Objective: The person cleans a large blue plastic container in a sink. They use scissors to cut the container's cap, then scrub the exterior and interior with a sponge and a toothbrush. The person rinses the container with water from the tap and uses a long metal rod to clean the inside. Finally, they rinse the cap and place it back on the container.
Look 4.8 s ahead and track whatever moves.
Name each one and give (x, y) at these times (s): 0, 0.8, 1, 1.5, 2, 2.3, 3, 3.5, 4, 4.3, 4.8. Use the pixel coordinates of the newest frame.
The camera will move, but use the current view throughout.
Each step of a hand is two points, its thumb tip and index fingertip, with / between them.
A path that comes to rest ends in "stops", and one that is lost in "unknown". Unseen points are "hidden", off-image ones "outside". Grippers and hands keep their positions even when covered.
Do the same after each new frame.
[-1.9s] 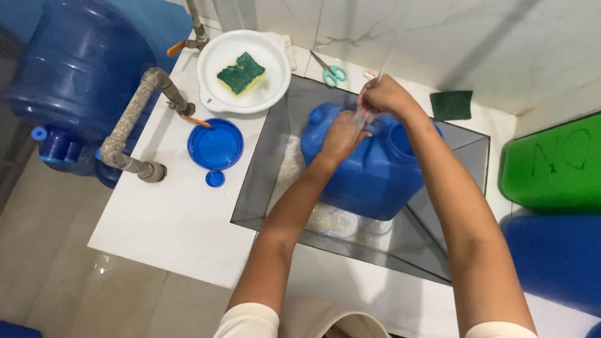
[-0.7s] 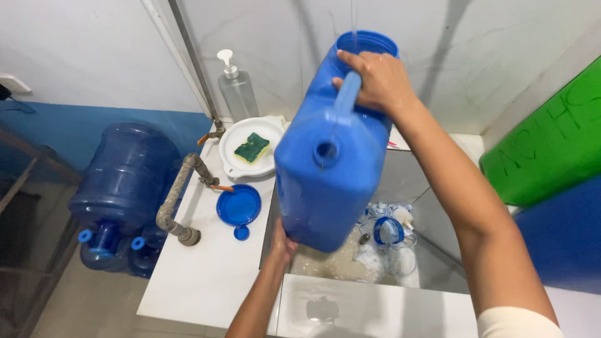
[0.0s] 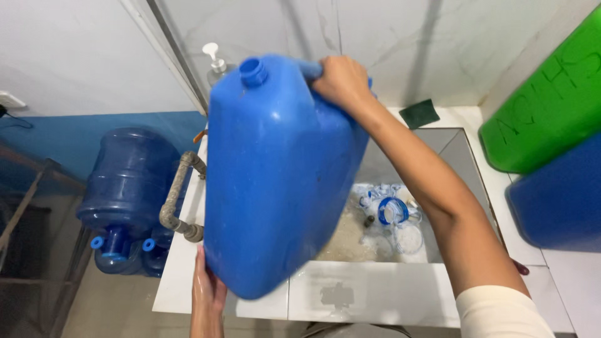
large blue plastic jerrycan: (279, 174) (378, 165) (375, 153) (358, 188) (347, 195) (349, 190) (340, 203) (278, 208) (285, 198) (287, 191) (289, 198)
dark green scouring pad: (419, 114) (419, 114) (419, 114) (419, 114) (419, 114) (419, 114) (412, 122) (381, 159) (360, 169) hidden hidden
left hand: (200, 251)/(222, 243) (351, 121)/(342, 104) (410, 102)/(395, 82) (300, 137)/(288, 128) (328, 187)/(316, 175) (335, 165)/(327, 157) (306, 209)/(299, 199) (212, 246)/(208, 233) (231, 229)/(217, 202) (233, 219)/(221, 195) (224, 229)/(216, 204)
right hand: (315, 81)/(323, 74) (406, 170)/(403, 161) (406, 168)/(401, 160) (434, 153)/(434, 142) (327, 136)/(323, 137) (333, 132)/(330, 137) (423, 128)/(424, 123) (390, 143)/(372, 144) (371, 149)/(349, 158) (352, 188)/(342, 187) (357, 168)/(338, 173)

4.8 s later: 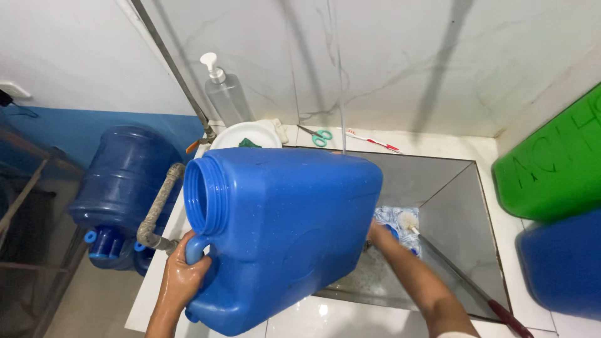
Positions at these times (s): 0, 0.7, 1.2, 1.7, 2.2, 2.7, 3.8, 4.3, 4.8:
large blue plastic jerrycan: (282, 230) (290, 222) (282, 228) (288, 224) (274, 231) (275, 223) (300, 213) (292, 206) (285, 211)
dark green scouring pad: hidden hidden hidden (380, 200) (368, 200) hidden (435, 144) stops
red and white toothbrush: (372, 140) (372, 140) (372, 140) (372, 140) (372, 140) (372, 140) (376, 136) (330, 247) (333, 241)
left hand: (207, 259)/(204, 230) (209, 249)/(206, 222) (212, 241)/(209, 213) (215, 243)/(214, 213) (217, 250)/(213, 219) (215, 247)/(211, 214) (250, 232)/(242, 201) (227, 215)/(229, 185) (215, 222)/(218, 194)
right hand: (363, 195)/(343, 197) (341, 209)/(323, 214) (349, 217)/(331, 226) (378, 184)/(356, 190) (376, 188)/(366, 187) (374, 185)/(353, 190) (386, 152)/(384, 147) (352, 251)/(339, 241) (352, 253)/(337, 234)

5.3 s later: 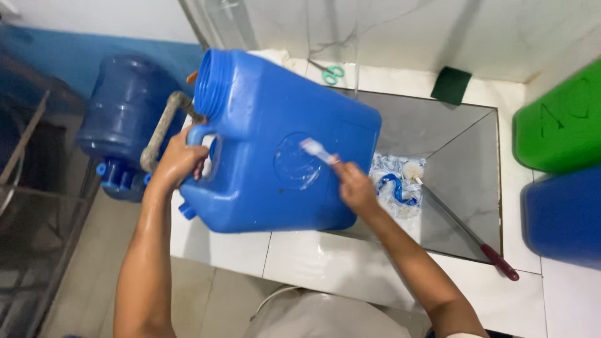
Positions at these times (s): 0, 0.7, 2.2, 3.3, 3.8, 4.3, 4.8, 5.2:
large blue plastic jerrycan: (280, 148) (276, 146) (338, 165) (363, 153) (345, 164) (350, 157) (347, 162) (350, 170)
red and white toothbrush: (324, 155) (368, 199) (388, 75) stops
left hand: (205, 153)/(207, 127) (199, 153)/(204, 133) (307, 166)/(298, 142) (367, 144)/(362, 125) (324, 161)/(330, 143) (331, 142)/(341, 135) (346, 152)/(338, 143) (307, 166)/(311, 161)
right hand: (347, 178)/(333, 155) (381, 203)/(368, 193) (352, 90)/(351, 95) (347, 88)/(344, 90) (351, 91)/(347, 97) (348, 94)/(342, 99) (337, 147)/(322, 120) (341, 151)/(344, 127)

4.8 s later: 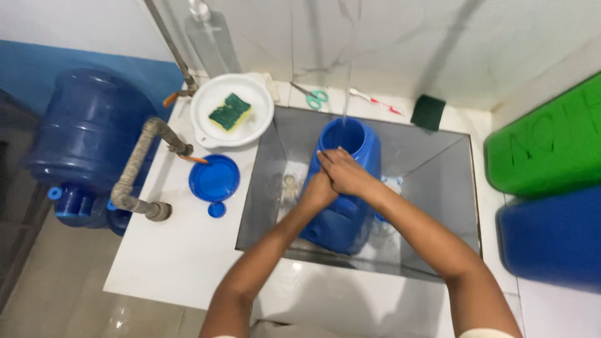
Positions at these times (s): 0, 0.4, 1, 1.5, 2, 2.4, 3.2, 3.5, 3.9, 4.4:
large blue plastic jerrycan: (342, 192) (350, 205) (300, 184) (268, 168) (274, 157) (267, 158) (317, 155) (376, 182) (422, 174) (438, 181)
orange valve lever: (196, 160) (196, 160) (196, 160) (196, 160) (196, 160) (196, 160) (196, 160) (196, 160) (193, 166) (175, 150)
left hand: (340, 181)/(331, 171) (301, 195)/(303, 188) (213, 244)/(241, 240) (175, 242)/(205, 230) (168, 237)/(192, 223) (162, 239)/(191, 227) (183, 228)/(212, 208) (305, 174)/(306, 142) (193, 149)/(180, 147) (163, 142)/(166, 143)
right hand: (333, 178)/(319, 150) (340, 185)/(345, 161) (341, 64)/(357, 51) (338, 53)/(354, 44) (340, 38)/(359, 33) (335, 40)/(359, 44) (382, 96)/(392, 83) (413, 166)/(414, 161) (379, 196)/(380, 188) (372, 199)/(373, 191)

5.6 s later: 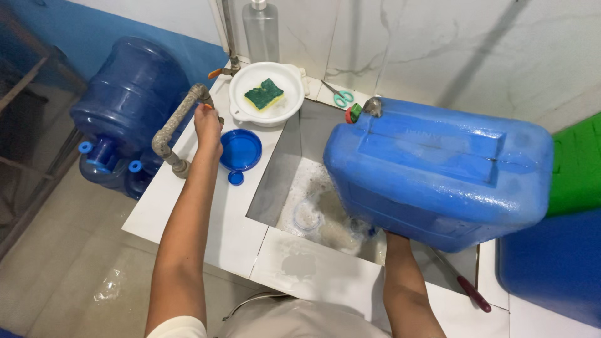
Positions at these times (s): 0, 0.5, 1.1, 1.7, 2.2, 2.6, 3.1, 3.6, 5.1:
large blue plastic jerrycan: (437, 174) (435, 173) (437, 159) (444, 158) (379, 186) (418, 199) (412, 218) (406, 225) (406, 225)
small blue cap: (236, 177) (236, 177) (236, 177) (236, 177) (235, 168) (279, 143) (374, 134) (368, 138) hidden
orange valve lever: (207, 109) (212, 108) (229, 127) stops
left hand: (215, 112)/(206, 102) (222, 113)/(209, 101) (246, 118)/(252, 113) (334, 169)/(343, 163) (250, 179)/(242, 167) (276, 150)/(280, 138) (381, 120)/(375, 129) (365, 136)/(366, 139) (333, 167)/(334, 160)
right hand: (385, 185)/(387, 178) (382, 187)/(384, 178) (384, 181)/(387, 171) (383, 191)/(385, 179) (468, 193)/(475, 181) (431, 198)/(436, 184) (401, 221)/(408, 210) (410, 173)/(410, 170) (385, 145)/(384, 141)

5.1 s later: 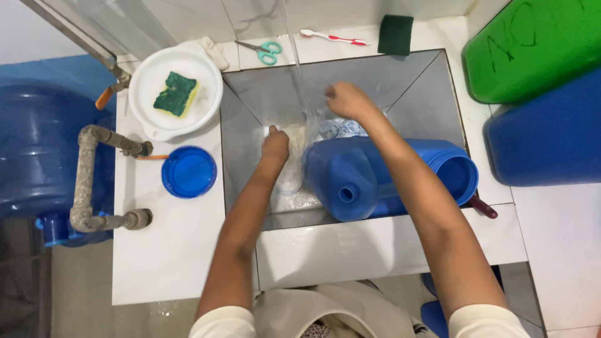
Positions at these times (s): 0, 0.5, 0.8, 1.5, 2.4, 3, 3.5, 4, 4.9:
large blue plastic jerrycan: (387, 178) (393, 183) (399, 181) (400, 186) (379, 177) (376, 182) stops
large round blue lid: (189, 172) (189, 172) (189, 172) (189, 172) (189, 172) (294, 105) (298, 106) (280, 66) (293, 60)
left hand: (289, 143)/(286, 134) (359, 202)/(337, 194) (359, 194)/(339, 199) (346, 216)/(360, 196) (330, 217)/(336, 209) (276, 94)/(283, 94) (282, 83)/(287, 87) (284, 102)/(288, 97) (252, 92)/(254, 85)
right hand: (328, 99)/(327, 93) (370, 158)/(367, 152) (367, 158)/(365, 151) (369, 159)/(366, 155) (354, 148)/(355, 147) (280, 55)/(277, 62) (280, 55)/(276, 64) (286, 48)/(277, 53) (298, 104)/(281, 95)

